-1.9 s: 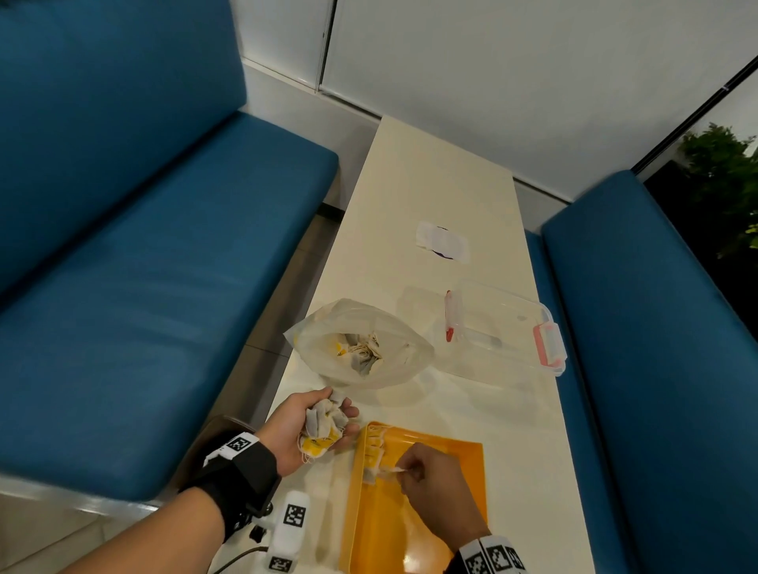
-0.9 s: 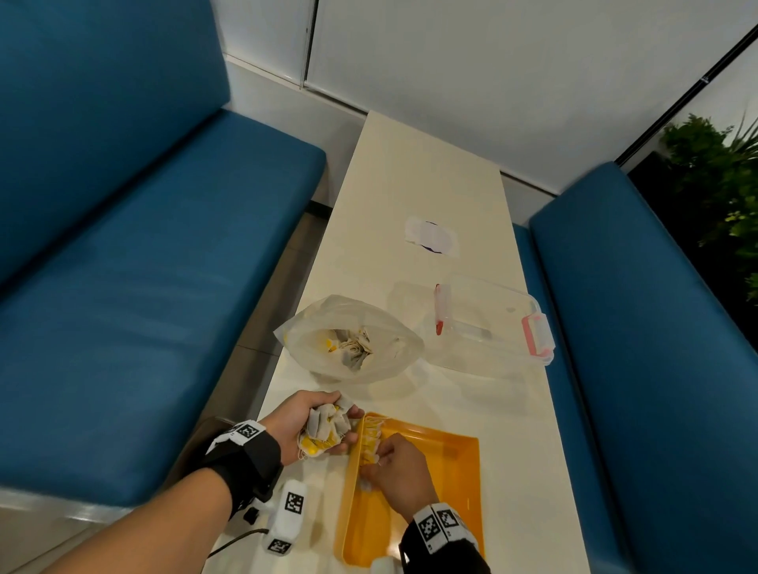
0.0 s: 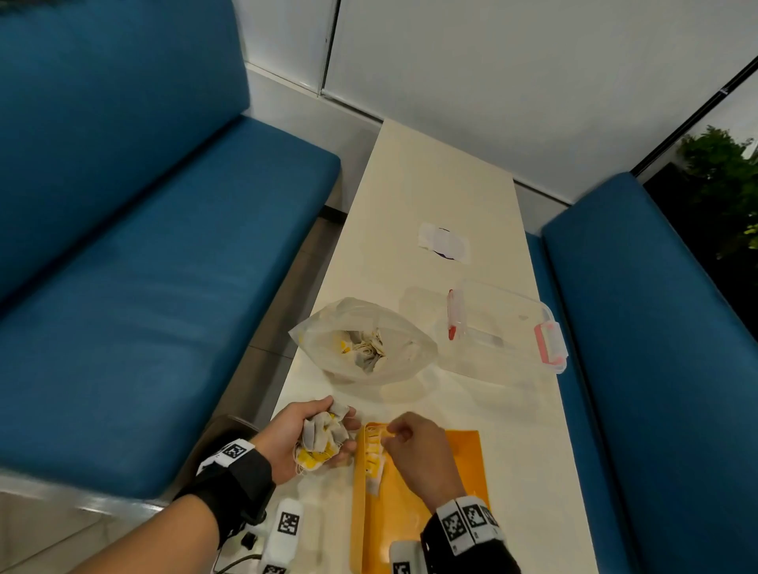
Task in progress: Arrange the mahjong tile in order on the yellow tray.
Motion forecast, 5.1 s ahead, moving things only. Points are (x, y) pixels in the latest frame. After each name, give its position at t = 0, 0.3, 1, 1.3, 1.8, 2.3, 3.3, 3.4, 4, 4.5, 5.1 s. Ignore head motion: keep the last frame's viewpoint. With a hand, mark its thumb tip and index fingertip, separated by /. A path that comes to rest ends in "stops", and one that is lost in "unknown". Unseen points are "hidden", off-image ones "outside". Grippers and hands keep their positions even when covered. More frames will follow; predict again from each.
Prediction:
bunch of tea bags with yellow tags: (321, 438) (321, 441) (318, 435) (323, 435) (314, 429) (324, 424) (330, 438) (329, 438) (330, 414) (328, 408) (325, 415)
tea bag with yellow tag: hidden hidden (359, 419) (370, 417) (385, 421) (381, 487) (374, 489) (374, 488) hidden hidden (377, 493)
tea bag with yellow tag: hidden hidden hidden hidden hidden hidden hidden hidden hidden (342, 437) (391, 462)
left hand: (332, 399)/(354, 417) (337, 392)/(360, 423) (331, 386)/(353, 419) (338, 389)/(356, 422) (328, 385)/(348, 418) (334, 381)/(354, 411) (345, 395)/(362, 427) (345, 396)/(362, 428) (323, 375)/(355, 393) (317, 373)/(348, 387) (318, 377)/(345, 397)
right hand: (385, 436)/(386, 430) (345, 413)/(344, 401) (354, 429)/(355, 404) (355, 427)/(359, 407) (386, 420)/(393, 420) (386, 492)/(386, 486) (375, 492)/(382, 477) (374, 487)/(381, 474) (342, 449)/(327, 428) (346, 439)/(343, 432) (399, 463)/(403, 460)

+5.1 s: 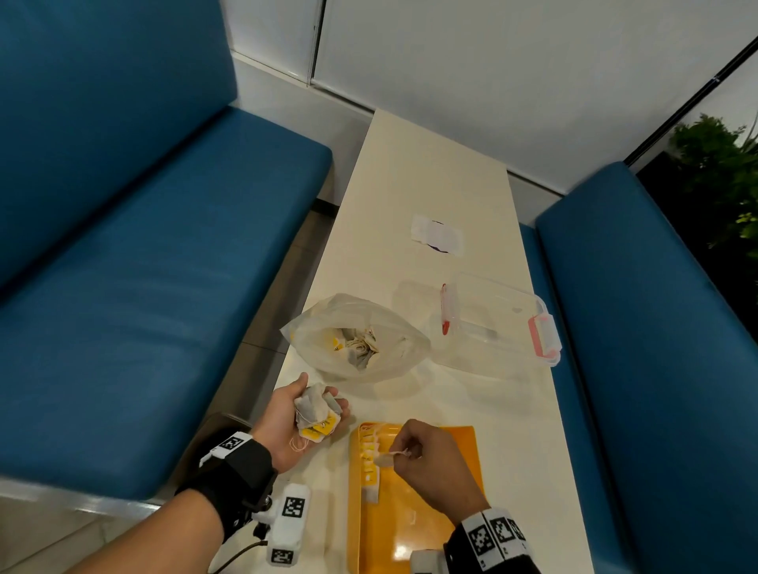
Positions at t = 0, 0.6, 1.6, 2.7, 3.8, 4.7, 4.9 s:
bunch of tea bags with yellow tags: (317, 413) (322, 415) (324, 431) (312, 416) (317, 418) (319, 425) (320, 426)
tea bag with yellow tag: (385, 459) (383, 498) (372, 499) hidden (369, 499) stops
tea bag with yellow tag: hidden hidden hidden hidden (340, 401) (396, 443) (393, 475)
left hand: (310, 375)/(338, 394) (318, 377)/(345, 400) (329, 391)/(350, 422) (312, 375)/(344, 404) (309, 381)/(342, 403) (318, 385)/(345, 410) (321, 385)/(346, 411)
right hand: (393, 461)/(397, 457) (388, 503)/(382, 490) (364, 501)/(373, 482) (330, 425)/(322, 412) (355, 399)/(352, 398) (410, 436)/(413, 436) (402, 469)/(407, 468)

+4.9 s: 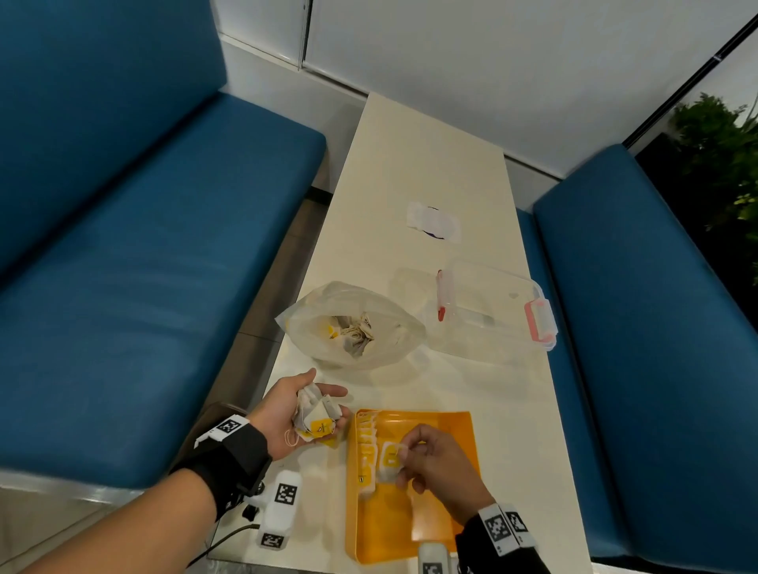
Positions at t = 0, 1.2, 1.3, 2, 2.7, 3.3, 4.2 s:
bunch of tea bags with yellow tags: (316, 413) (321, 434) (322, 433) (322, 410) (317, 410) (325, 422) (325, 395)
tea bag with yellow tag: (390, 460) (367, 484) (367, 485) (364, 494) stops
tea bag with yellow tag: hidden hidden hidden hidden (345, 406) (357, 398) (362, 401)
left hand: (316, 373)/(343, 398) (335, 390)/(359, 414) (334, 390)/(360, 414) (321, 375)/(348, 395) (318, 367)/(348, 390) (357, 402)/(359, 407) (352, 421)/(346, 409)
right hand: (399, 454)/(403, 453) (369, 471)/(372, 464) (368, 471)/(371, 464) (348, 427)/(326, 386) (356, 399)/(362, 399) (368, 391)/(372, 397) (371, 399)/(373, 396)

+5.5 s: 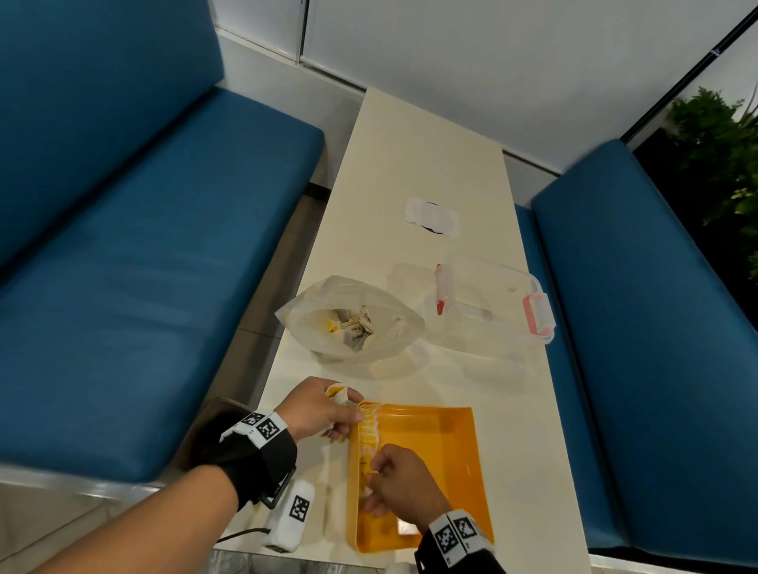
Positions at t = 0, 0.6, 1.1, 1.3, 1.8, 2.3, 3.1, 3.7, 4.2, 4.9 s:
bunch of tea bags with yellow tags: (336, 394) (334, 397) (321, 419) (321, 427) (318, 415) (313, 408) (339, 404) hidden hidden (321, 419)
tea bag with yellow tag: hidden hidden (323, 398) (332, 397) (343, 397) (370, 396) (369, 495) (368, 503) (365, 501) (361, 497)
left hand: (361, 420)/(358, 404) (360, 422)/(356, 409) (325, 356)/(354, 409) (330, 353)/(357, 418) (347, 408)/(346, 411) (345, 409)/(343, 407) (371, 419)/(356, 405) (369, 418)/(355, 409) (368, 418)/(355, 411) (318, 357)/(348, 385)
right hand: (370, 480)/(371, 472) (370, 472)/(374, 462) (367, 396)/(369, 395) (340, 389)/(339, 378) (351, 398)/(354, 397) (377, 394)/(382, 396) (372, 488)/(376, 482) (369, 489)/(379, 480) (372, 497)/(361, 502) (365, 416)/(362, 416)

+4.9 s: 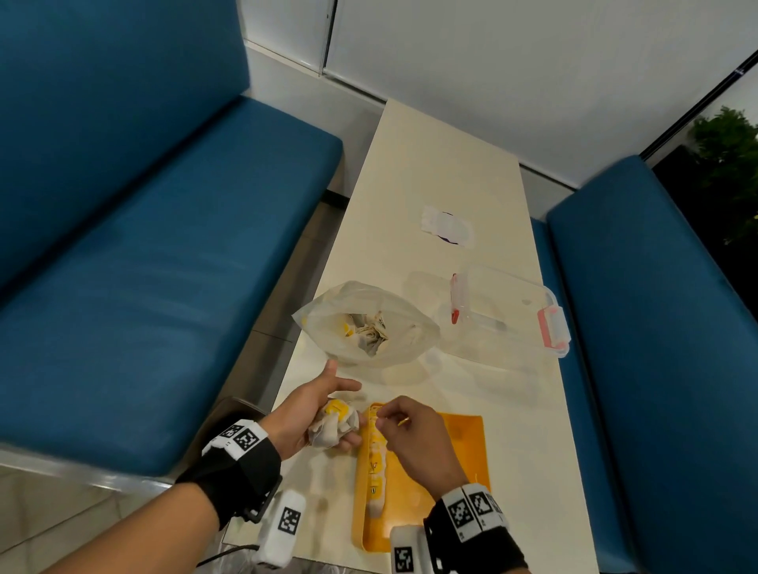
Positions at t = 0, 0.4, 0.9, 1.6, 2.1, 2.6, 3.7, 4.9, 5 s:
bunch of tea bags with yellow tags: (335, 421) (331, 424) (327, 416) (319, 420) (328, 425) (347, 407) (332, 438) (304, 403) (302, 402)
tea bag with yellow tag: hidden (342, 411) (347, 393) (377, 391) (410, 389) (382, 494) hidden hidden hidden
tea bag with yellow tag: hidden (324, 462) (327, 460) (327, 460) (327, 460) (327, 460) (327, 460) (316, 442) (314, 439)
left hand: (335, 359)/(362, 388) (338, 356)/(366, 392) (347, 366)/(364, 398) (341, 377)/(353, 392) (358, 396)/(356, 401) (381, 420)/(367, 399) (363, 399)/(363, 407) (312, 386)/(323, 368) (312, 387)/(322, 368)
right hand: (379, 421)/(376, 420) (343, 417)/(346, 404) (358, 388)/(358, 385) (387, 388)/(389, 386) (419, 389)/(421, 394) (393, 472)/(398, 471) (377, 509)/(363, 512) (319, 425)/(317, 432) (327, 426)/(320, 431)

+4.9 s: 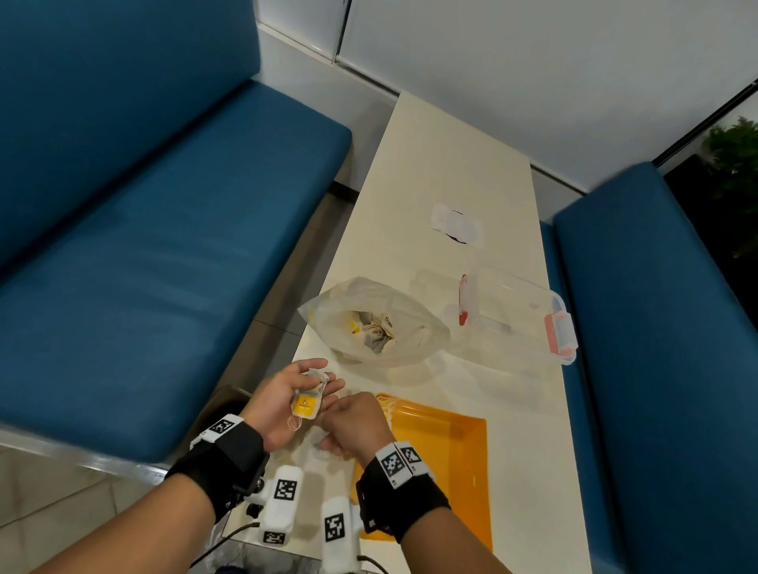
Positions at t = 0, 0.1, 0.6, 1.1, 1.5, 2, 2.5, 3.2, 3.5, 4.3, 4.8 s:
bunch of tea bags with yellow tags: (308, 399) (306, 398) (305, 425) (320, 440) hidden hidden hidden hidden hidden hidden hidden
tea bag with yellow tag: (322, 441) (319, 438) (343, 399) (345, 409) (348, 406) (356, 405) (361, 404) (404, 447) (382, 521) (376, 522) (374, 521)
left hand: (317, 383)/(328, 365) (316, 384)/(327, 365) (330, 408)/(346, 393) (366, 423)/(364, 413) (362, 418)/(371, 414) (364, 422)/(361, 420) (370, 412)/(370, 420) (381, 424)/(357, 434) (380, 456)/(351, 464) (376, 454)/(355, 481) (376, 456)/(356, 477)
right hand: (322, 422)/(320, 430) (331, 424)/(324, 429) (352, 394)/(353, 387) (359, 361)/(360, 364) (401, 332)/(402, 333) (385, 385)/(377, 385) (378, 396)/(370, 384) (411, 434)/(416, 438) (383, 501)/(386, 501) (365, 530)/(377, 498) (376, 511)/(385, 487)

